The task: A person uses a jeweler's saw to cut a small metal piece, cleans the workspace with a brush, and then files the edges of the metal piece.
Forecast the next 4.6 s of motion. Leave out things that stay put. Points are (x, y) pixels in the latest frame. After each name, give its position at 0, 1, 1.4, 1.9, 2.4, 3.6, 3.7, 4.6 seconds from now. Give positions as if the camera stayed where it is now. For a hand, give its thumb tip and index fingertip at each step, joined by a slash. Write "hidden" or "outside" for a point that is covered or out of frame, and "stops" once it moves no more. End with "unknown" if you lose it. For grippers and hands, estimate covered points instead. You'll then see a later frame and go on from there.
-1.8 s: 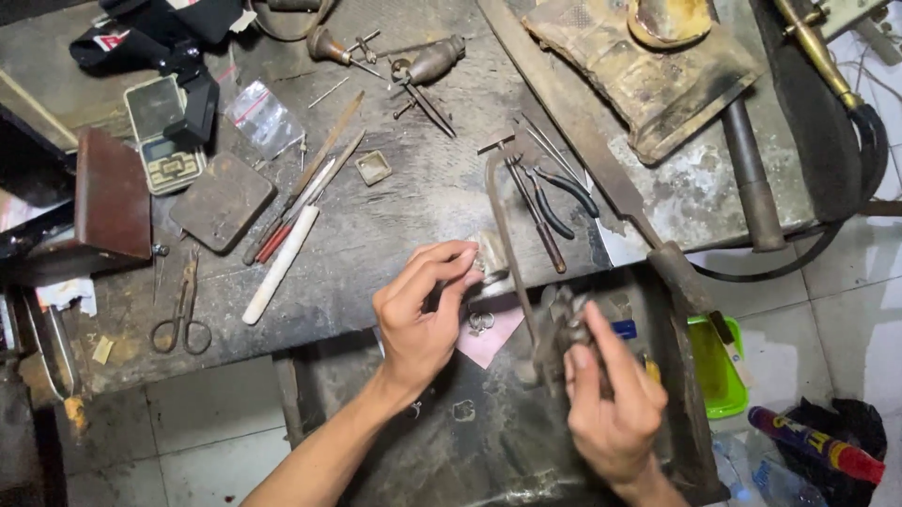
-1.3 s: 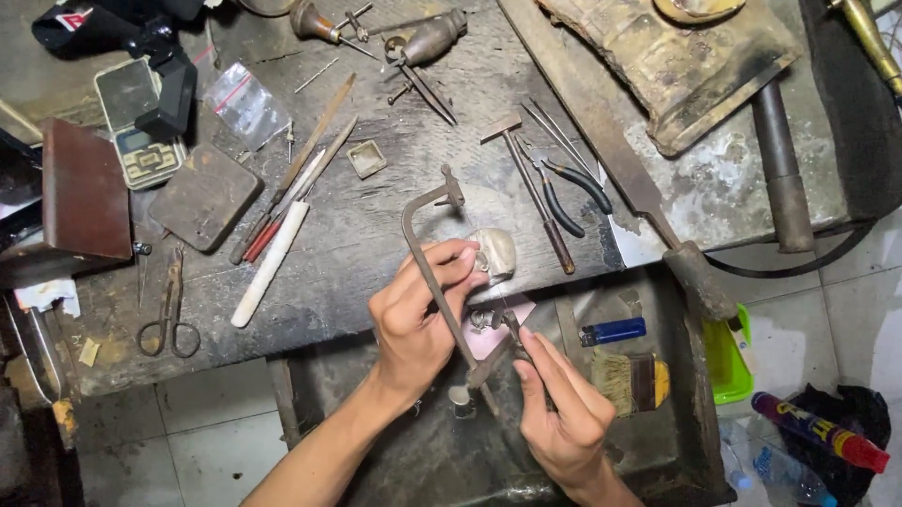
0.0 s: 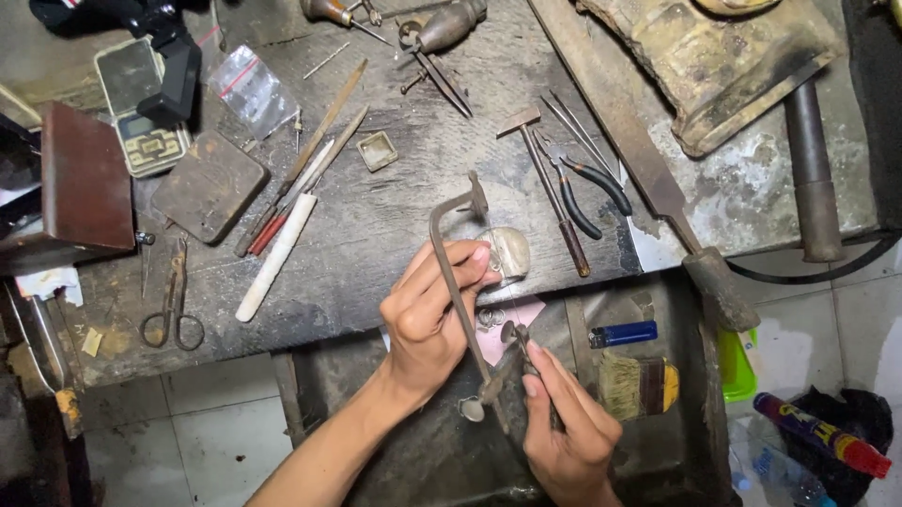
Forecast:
small silver ring: (492, 262) (493, 260) (492, 261) (494, 262) (493, 262) (493, 260) (493, 261) (450, 322)
jeweler's saw: (476, 310) (483, 316) (484, 321) (481, 319) (478, 304) (483, 323) (476, 315) (577, 187)
left hand: (489, 267)/(487, 259) (491, 268)/(489, 255) (488, 267)/(489, 257) (492, 269)/(490, 256) (490, 273)/(490, 257) (493, 271)/(487, 262) (493, 271)/(490, 269) (439, 347)/(437, 325)
right hand: (529, 377)/(533, 351) (534, 385)/(537, 359) (538, 386)/(539, 359) (542, 384)/(543, 357) (540, 368)/(542, 346) (543, 385)/(543, 362) (537, 378)/(537, 355) (640, 251)/(665, 223)

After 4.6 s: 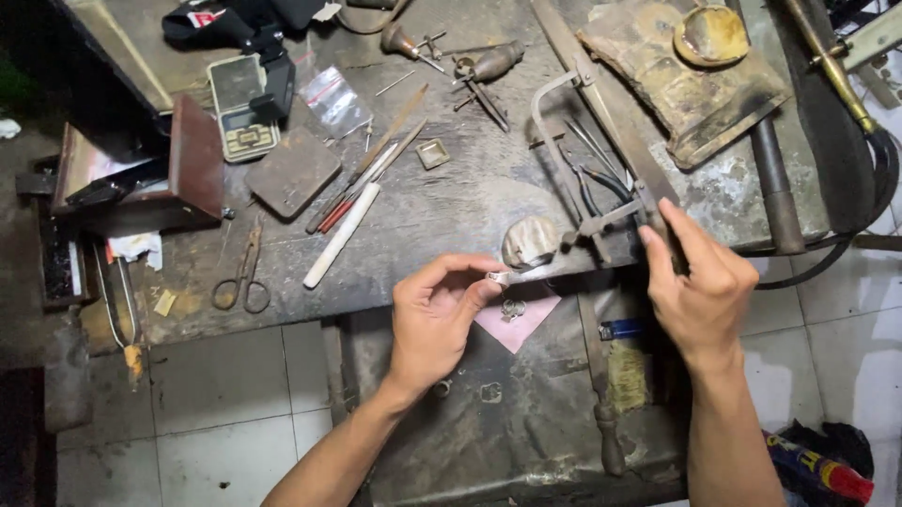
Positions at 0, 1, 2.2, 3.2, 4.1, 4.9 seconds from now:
small silver ring: (498, 277) (448, 262) stops
jeweler's saw: (599, 176) (519, 91) (509, 99) (509, 99) (505, 85) (484, 63)
large flat file: (620, 127) (620, 127) (625, 137) (665, 169) (652, 400) (614, 379)
small hammer: (578, 190) (578, 190) (578, 190) (578, 190) (590, 216) (570, 132)
black-handled pliers: (602, 179) (602, 179) (602, 179) (602, 179) (607, 182) (572, 109)
metal tweezers: (595, 146) (595, 146) (595, 146) (595, 146) (608, 170) (583, 84)
left hand: (497, 283)/(495, 267) (487, 350)/(466, 340) (480, 373)/(491, 342) (466, 374)/(478, 353) (593, 199)/(584, 181) (537, 304)/(560, 275)
right hand: (648, 228)/(667, 203) (557, 112)/(569, 84) (659, 259)/(658, 245) (670, 247)/(685, 217) (666, 439)/(687, 437) (600, 422)/(611, 419)

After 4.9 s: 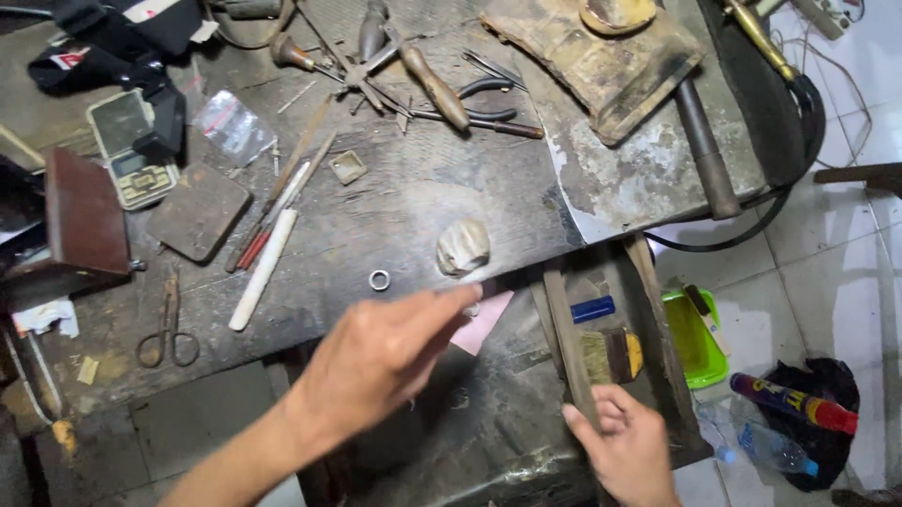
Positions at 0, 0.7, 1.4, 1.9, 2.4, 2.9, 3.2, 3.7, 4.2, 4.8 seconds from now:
small silver ring: (379, 280) (379, 280) (379, 280) (379, 280) (382, 274) (427, 278) (402, 285) (404, 293) (388, 278) (318, 285)
large flat file: (575, 366) (421, 177) (295, 153) (296, 139) (283, 165) stops
yellow-handled brush: (612, 355) (612, 355) (604, 358) (582, 292) (459, 260) (454, 246) (461, 283) (460, 267) (527, 295) (455, 246)
left hand: (455, 321)/(472, 288) (411, 373)/(382, 302) (275, 237)/(253, 175) (309, 261)/(262, 213) (388, 293)/(390, 270) (428, 293)/(432, 279) (421, 295)/(411, 267) (417, 306)/(394, 279) (388, 284)/(382, 261) (311, 289)/(300, 274)
right hand: (567, 412)/(578, 406) (398, 263)/(417, 249) (645, 423)/(609, 331) (578, 320)/(576, 283) (470, 296)/(443, 280) (498, 285)/(449, 258) (505, 331)/(451, 302) (503, 319)/(446, 292) (561, 338)/(518, 303) (489, 287)/(441, 251)

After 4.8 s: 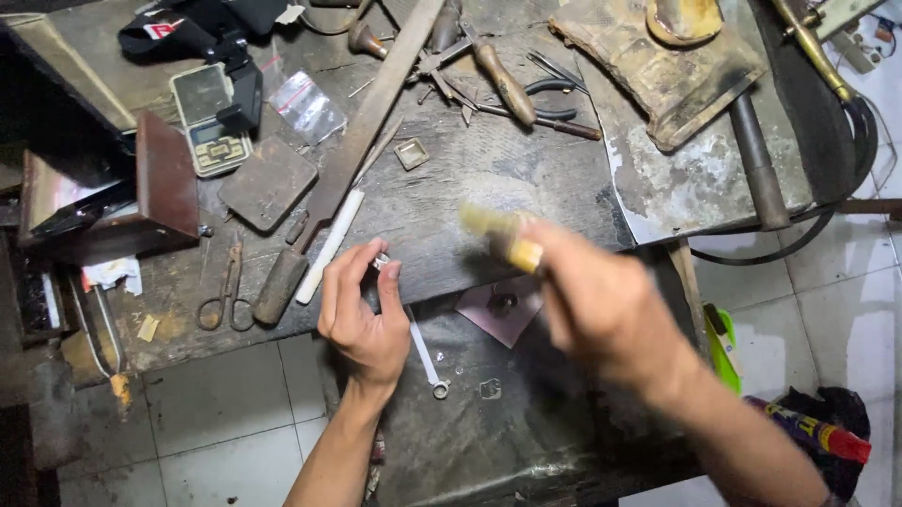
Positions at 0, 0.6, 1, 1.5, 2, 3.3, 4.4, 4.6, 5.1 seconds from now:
small silver ring: (382, 261) (382, 264) (376, 262) (357, 267) (340, 276) (384, 264) (429, 274) (435, 275) (427, 268)
yellow-handled brush: (505, 237) (456, 233) (427, 231) (419, 210) (393, 246) (471, 296) (521, 302) (569, 303) (550, 308)
left hand: (388, 259)/(379, 244) (388, 258)/(377, 246) (376, 260)/(369, 245) (358, 267)/(351, 249) (345, 274)/(332, 257) (394, 261)/(368, 250) (461, 307)/(481, 300) (440, 284)/(432, 283) (116, 118)/outside
right hand: (560, 268)/(525, 228) (473, 228)/(432, 164) (492, 281)/(414, 215) (478, 257)/(412, 204) (427, 245)/(413, 247) (487, 299)/(470, 285) (528, 324)/(552, 296) (566, 315)/(595, 292) (548, 320)/(574, 296)

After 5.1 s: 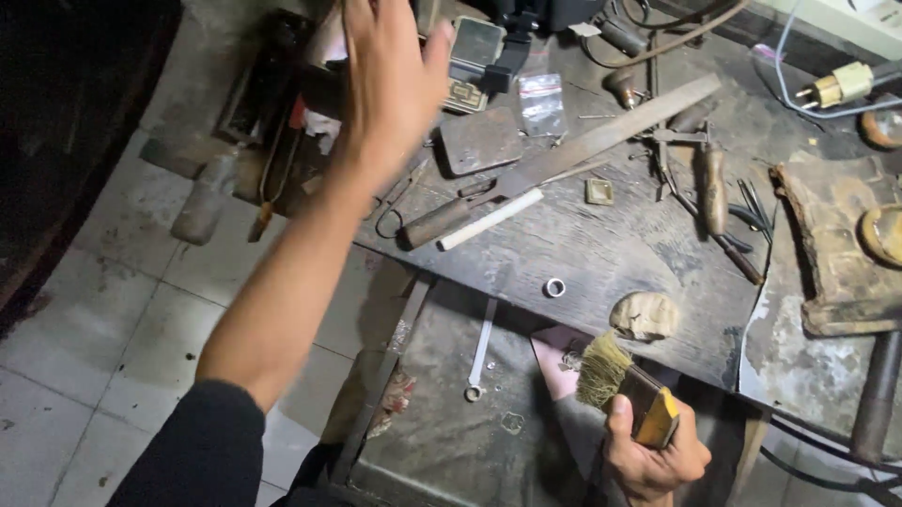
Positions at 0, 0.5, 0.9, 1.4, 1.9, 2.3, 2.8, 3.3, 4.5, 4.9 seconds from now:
small silver ring: (554, 287) (554, 287) (554, 287) (554, 287) (554, 287) (554, 287) (576, 315) (553, 366) (555, 383) (553, 384)
yellow-handled brush: (629, 390) (613, 393) (602, 389) (601, 388) (607, 389) (606, 389) (609, 400) (594, 404) (723, 277) (739, 261)
left hand: (449, 25)/outside outside (430, 7)/outside (362, 17)/(342, 35) outside (531, 285)/(562, 255) (578, 325)/(593, 305) (562, 384)/(573, 352) (557, 388)/(559, 380) (574, 402)/(554, 384)
right hand: (624, 399)/(656, 395) (607, 402)/(638, 393) (599, 400)/(628, 390) (598, 398)/(626, 386) (603, 400)/(631, 390) (603, 398)/(629, 392) (611, 412)/(634, 404) (598, 415)/(620, 408) (740, 283)/(772, 261) (785, 275)/(803, 253)

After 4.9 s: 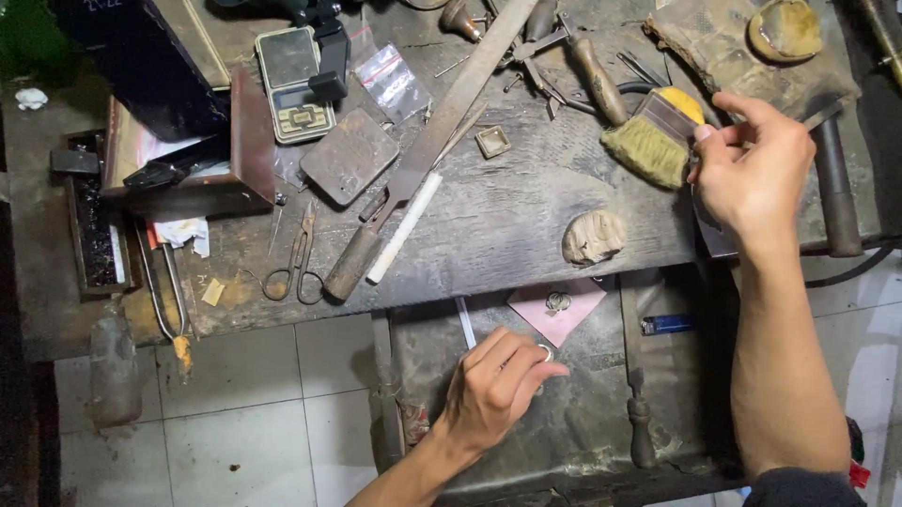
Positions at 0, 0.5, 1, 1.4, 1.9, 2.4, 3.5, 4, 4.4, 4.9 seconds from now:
small silver ring: (544, 353) (542, 333) (543, 340) (540, 343) (542, 344) (538, 338) (547, 346) (545, 345) (555, 339) (546, 336)
large flat file: (430, 141) (430, 141) (430, 141) (430, 141) (430, 141) (430, 141) (449, 153) (649, 276) (656, 336) (655, 343)
red-handled needle file: (458, 134) (458, 134) (458, 134) (456, 138) (439, 175) (449, 176) stops
left hand: (567, 368)/(542, 360) (517, 340)/(540, 331) (546, 348)/(544, 346) (546, 351)/(536, 350) (555, 357)/(540, 352) (526, 346)/(540, 335) (543, 356)/(541, 357) (555, 361)/(544, 358) (554, 356)/(564, 345) (551, 348)/(560, 327)
right hand: (705, 130)/(711, 100) (655, 139)/(658, 107) (530, 214)/(521, 183) (428, 193)/(480, 190) (439, 179)/(465, 170) (506, 142)/(480, 131) (448, 125)/(460, 108) (673, 397)/(635, 356) (641, 385)/(665, 378) (634, 385)/(661, 383)

